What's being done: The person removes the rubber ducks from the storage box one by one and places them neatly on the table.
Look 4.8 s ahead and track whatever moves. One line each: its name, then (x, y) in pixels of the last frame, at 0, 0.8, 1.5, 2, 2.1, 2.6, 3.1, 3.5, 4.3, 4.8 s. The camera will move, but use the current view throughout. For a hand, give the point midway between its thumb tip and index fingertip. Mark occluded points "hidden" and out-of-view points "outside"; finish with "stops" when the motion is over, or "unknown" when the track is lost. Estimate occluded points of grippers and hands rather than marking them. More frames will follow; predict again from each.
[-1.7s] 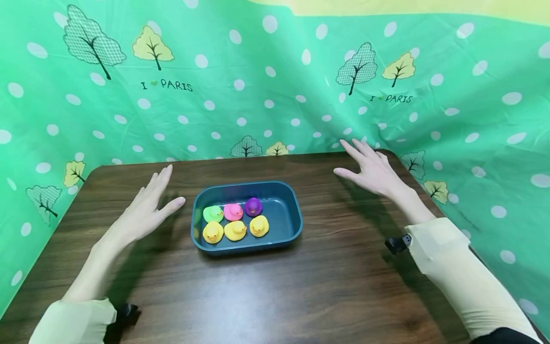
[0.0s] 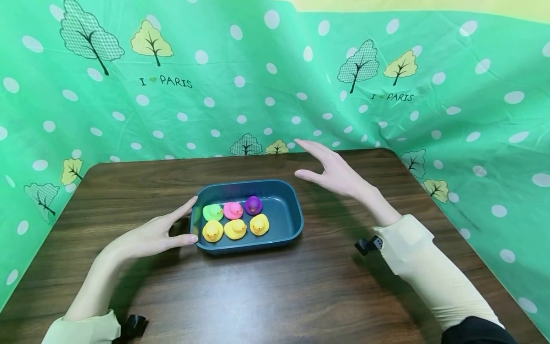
yellow rubber duck: (260, 225) (260, 225) (260, 225) (260, 225) (260, 225) (258, 224) (258, 224) (258, 224) (259, 222) (263, 213)
right hand: (304, 157) (276, 177) (264, 210) (262, 221) (262, 223) (261, 226) (260, 227) (261, 226) (262, 223) (268, 215)

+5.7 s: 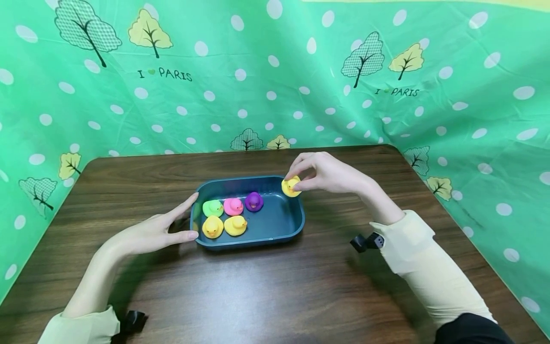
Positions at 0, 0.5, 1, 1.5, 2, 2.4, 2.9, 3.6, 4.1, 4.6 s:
yellow rubber duck: (291, 186) (308, 179) (316, 180) (318, 184) (316, 190) (314, 194) stops
right hand: (297, 187) (315, 181) (323, 180) (325, 184) (324, 188) (321, 193) (320, 195) (319, 180) (315, 170) (306, 162)

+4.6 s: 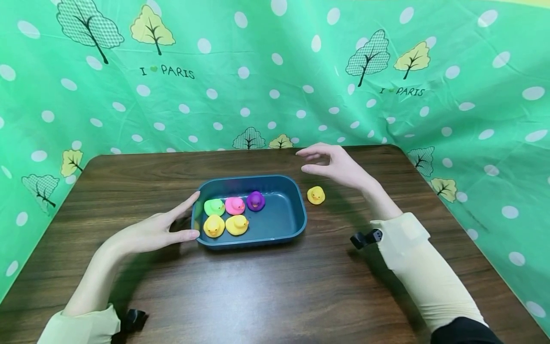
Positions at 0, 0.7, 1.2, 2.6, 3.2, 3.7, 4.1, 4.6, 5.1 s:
purple rubber duck: (255, 201) (255, 201) (255, 201) (255, 202) (255, 202) (255, 201) (256, 202) (258, 198) (266, 188)
right hand: (309, 162) (283, 169) (271, 179) (257, 201) (257, 202) (257, 202) (257, 203) (261, 199) (270, 190)

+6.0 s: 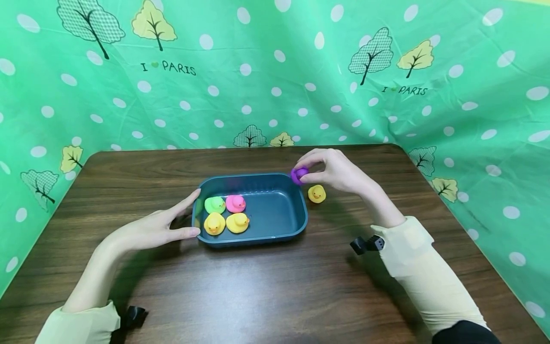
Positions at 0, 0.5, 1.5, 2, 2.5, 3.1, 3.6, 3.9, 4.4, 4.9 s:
purple rubber duck: (300, 176) (315, 176) (336, 186) (337, 190) stops
right hand: (305, 176) (322, 176) (343, 185) (344, 189) (343, 191) (343, 191) (342, 179) (339, 172) (325, 165) (308, 164)

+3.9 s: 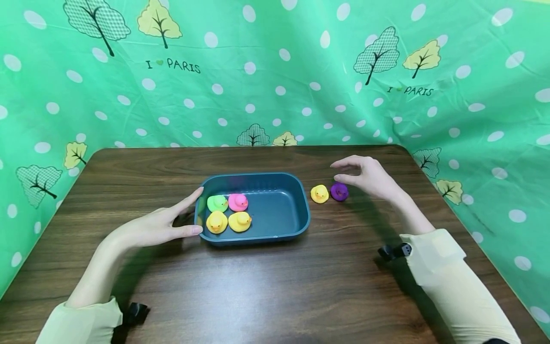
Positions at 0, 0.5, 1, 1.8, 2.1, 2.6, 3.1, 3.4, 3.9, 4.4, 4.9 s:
right hand: (343, 172) (329, 165) (312, 164) (283, 171) (274, 176) (260, 187) (250, 201) (247, 208) (246, 216) stops

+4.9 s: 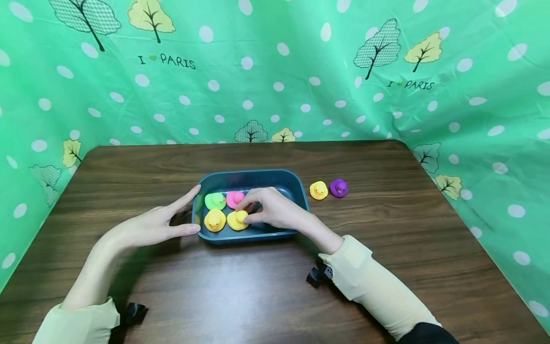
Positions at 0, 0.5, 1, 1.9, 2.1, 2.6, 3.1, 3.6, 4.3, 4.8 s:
yellow rubber duck: (238, 220) (243, 223) (249, 219) (278, 192) (288, 186) (326, 178) (354, 178) (362, 181) (361, 188) (361, 190)
right hand: (246, 218) (251, 221) (258, 217) (290, 191) (300, 186) (338, 177) (366, 176) (374, 179) (373, 185) (373, 187)

